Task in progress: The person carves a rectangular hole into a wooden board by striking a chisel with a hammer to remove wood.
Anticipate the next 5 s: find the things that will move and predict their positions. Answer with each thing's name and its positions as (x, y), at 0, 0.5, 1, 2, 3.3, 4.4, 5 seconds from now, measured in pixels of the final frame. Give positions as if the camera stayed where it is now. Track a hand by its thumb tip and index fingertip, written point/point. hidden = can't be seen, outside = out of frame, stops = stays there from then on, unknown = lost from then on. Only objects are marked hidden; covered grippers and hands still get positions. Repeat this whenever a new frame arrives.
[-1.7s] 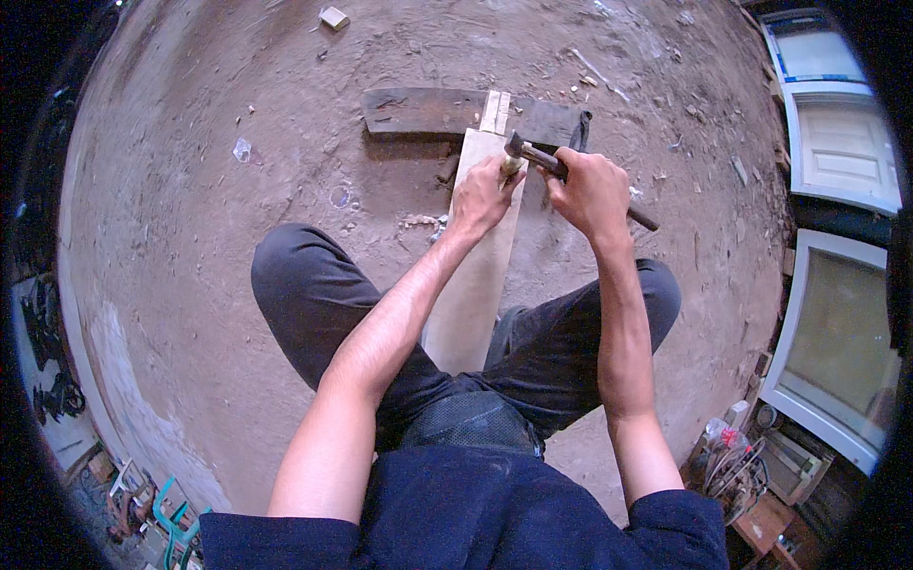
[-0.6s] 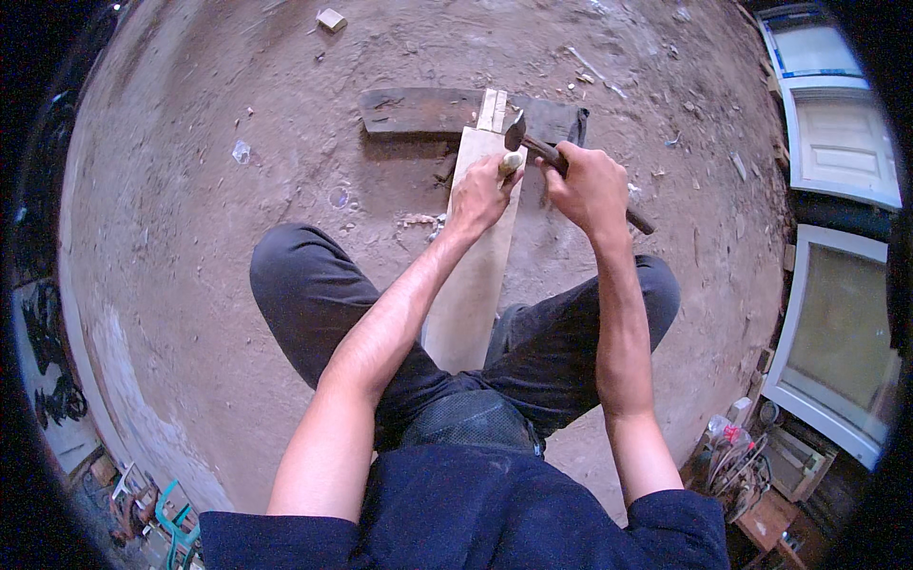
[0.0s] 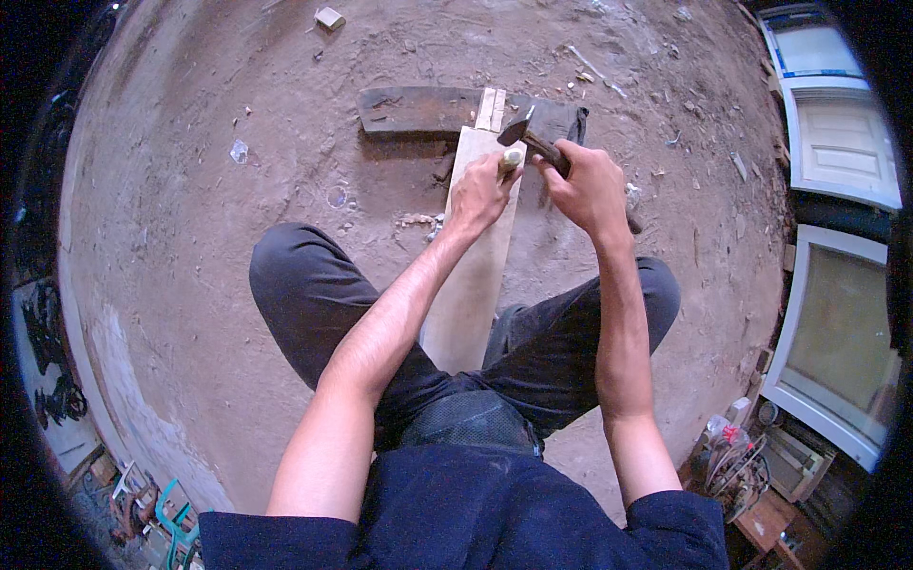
hammer with dark wooden handle: (561, 164) (568, 157) (568, 157) (556, 163) (573, 150) (531, 170) (529, 173)
chisel with pale green handle: (506, 165) (508, 165) (508, 165) (504, 168) (462, 157) (480, 165) (482, 168)
left hand: (521, 172)/(505, 165) (524, 172)/(507, 163) (523, 173)/(507, 163) (521, 171)/(506, 164) (488, 151)/(470, 163) (497, 165)/(481, 158) (498, 167)/(483, 163)
right hand: (547, 165)/(559, 164) (548, 158)/(561, 158) (551, 160)/(560, 155) (547, 168)/(556, 163) (554, 147)/(568, 152) (512, 171)/(528, 168) (517, 176)/(530, 174)

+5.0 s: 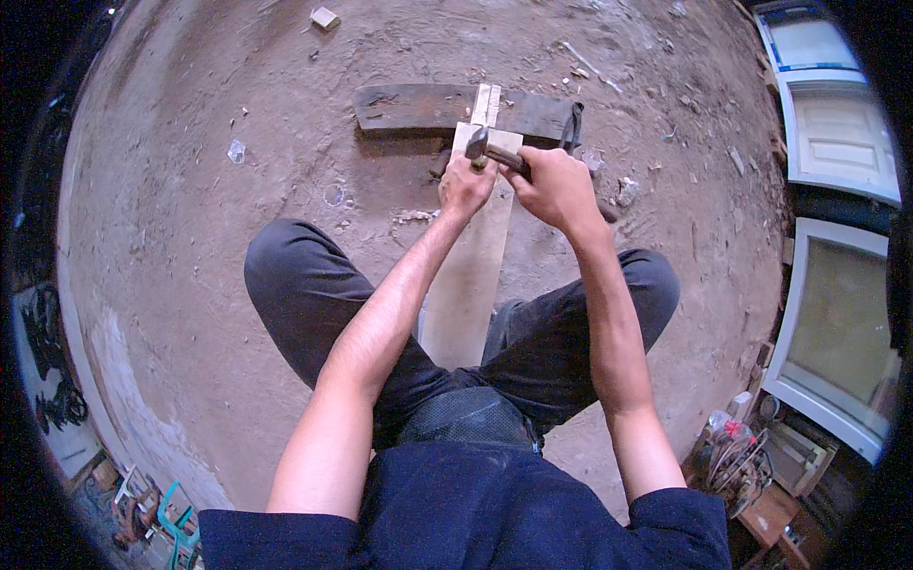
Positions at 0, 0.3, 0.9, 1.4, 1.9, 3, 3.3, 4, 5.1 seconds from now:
right hand: (512, 170)/(525, 168) (518, 171)/(527, 168) (516, 174)/(529, 171) (519, 176)/(529, 171) (524, 175)/(535, 169) (527, 173)/(537, 165) (532, 171)/(544, 167) (518, 168)/(537, 171) (518, 167)/(541, 171)

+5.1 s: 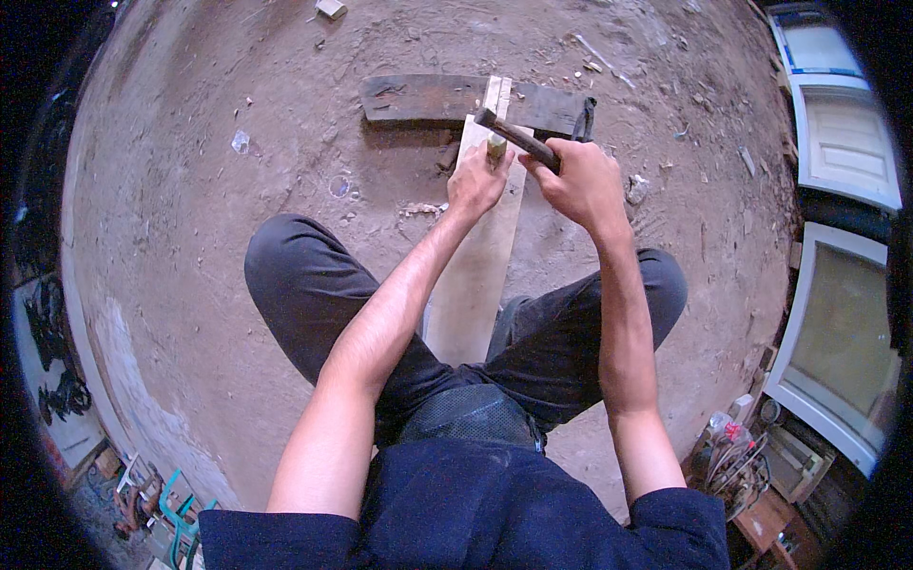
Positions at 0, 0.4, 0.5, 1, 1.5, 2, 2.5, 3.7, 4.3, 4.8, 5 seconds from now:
hammer with dark wooden handle: (545, 157) (545, 158) (547, 158) (538, 156) (545, 146) (553, 128) (548, 126) (586, 140) (619, 178) (653, 208) (683, 257)
chisel with pale green handle: (495, 152) (492, 154) (495, 154) (492, 154) (496, 152) (502, 155) (493, 159) (478, 180) hidden hidden hidden
left hand: (510, 155)/(492, 149) (510, 155)/(494, 149) (511, 155)/(493, 150) (509, 156)/(492, 150) (514, 158)/(492, 154) (509, 164)/(496, 155) (503, 166)/(485, 163) (481, 186)/(473, 196) (504, 206)/(494, 197) (495, 167)/(492, 159) (492, 174)/(490, 165)
right hand: (529, 163)/(552, 168) (532, 164)/(555, 168) (532, 164)/(555, 167) (526, 165)/(549, 168) (534, 151)/(552, 157) (538, 139)/(554, 154) (534, 138)/(550, 153) (572, 136)/(578, 167) (624, 144)/(634, 169) (670, 176)/(678, 208) (701, 225)/(707, 260)

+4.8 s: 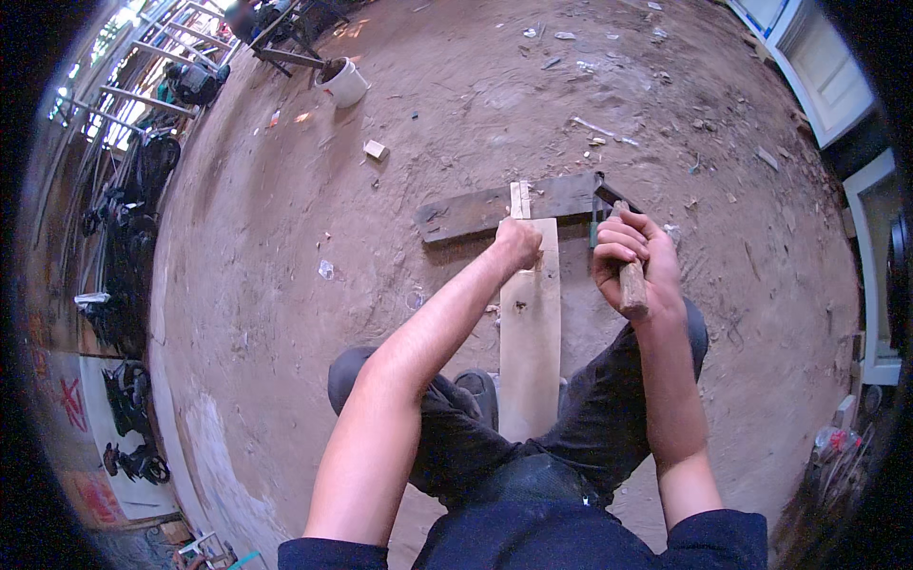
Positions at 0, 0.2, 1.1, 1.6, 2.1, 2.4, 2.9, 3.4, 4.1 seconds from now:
hammer with dark wooden handle: (625, 242) (659, 270) (636, 282) (575, 291) (570, 311) (577, 302) (559, 289) (571, 286) (567, 286)
chisel with pale green handle: hidden hidden (512, 263) (509, 257) (508, 259) (515, 252) (526, 239) (540, 225) (561, 224)
left hand: (530, 259)/(528, 253) (530, 265)/(527, 258) (519, 274)/(504, 280) (520, 268)/(504, 267) (526, 260)/(530, 261) (533, 269)/(536, 264) (550, 244)/(552, 237) (552, 230)/(546, 242) (561, 258)/(558, 253)
right hand: (629, 210)/(645, 232) (665, 236)/(680, 263) (635, 278)/(639, 283) (592, 302)/(587, 293) (554, 319)/(572, 314) (556, 309)/(578, 303) (554, 306)/(550, 295) (572, 308)/(561, 307) (567, 304)/(558, 307)

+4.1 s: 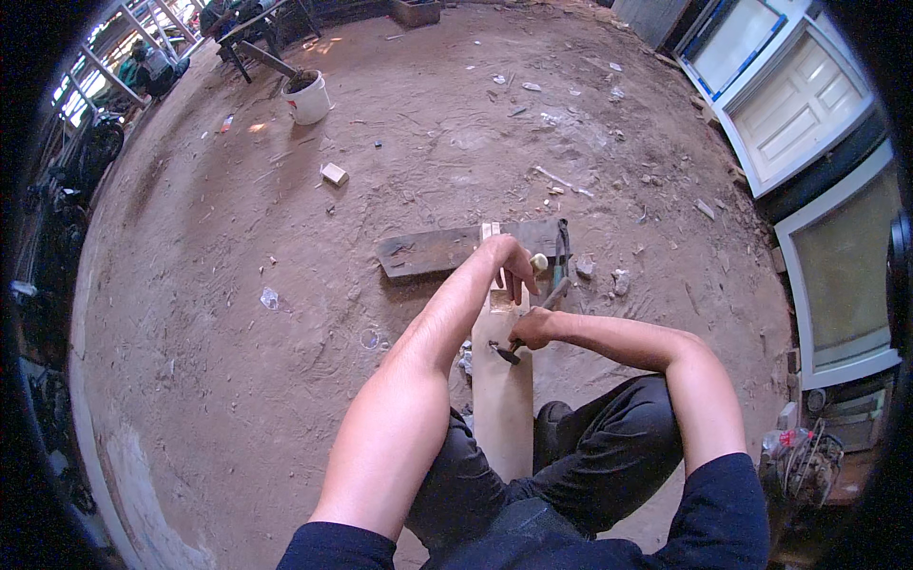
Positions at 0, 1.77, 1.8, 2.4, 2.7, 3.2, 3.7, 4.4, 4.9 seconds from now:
hammer with dark wooden handle: (531, 325) (561, 285) (564, 287) (565, 275) (565, 277) (558, 280) (564, 272) (539, 275) (552, 277)
chisel with pale green handle: (534, 265) (515, 270) (519, 274) (519, 271) (517, 269) (505, 271) (509, 272) (492, 280) (503, 272)
left hand: (536, 297)/(527, 293) (527, 289)/(516, 281) (529, 290)/(518, 282) (528, 289)/(512, 283) (524, 287)/(512, 280) (518, 290)/(499, 281) (520, 290)/(501, 282) (521, 287)/(498, 278) (514, 285)/(495, 278)
right hand: (532, 343)/(521, 345) (543, 271)/(540, 271) (545, 268)/(541, 269) (547, 254)/(546, 256) (550, 256)/(550, 254) (544, 256)/(543, 257) (545, 256)/(544, 254) (534, 269)/(533, 263) (538, 259)/(540, 257)

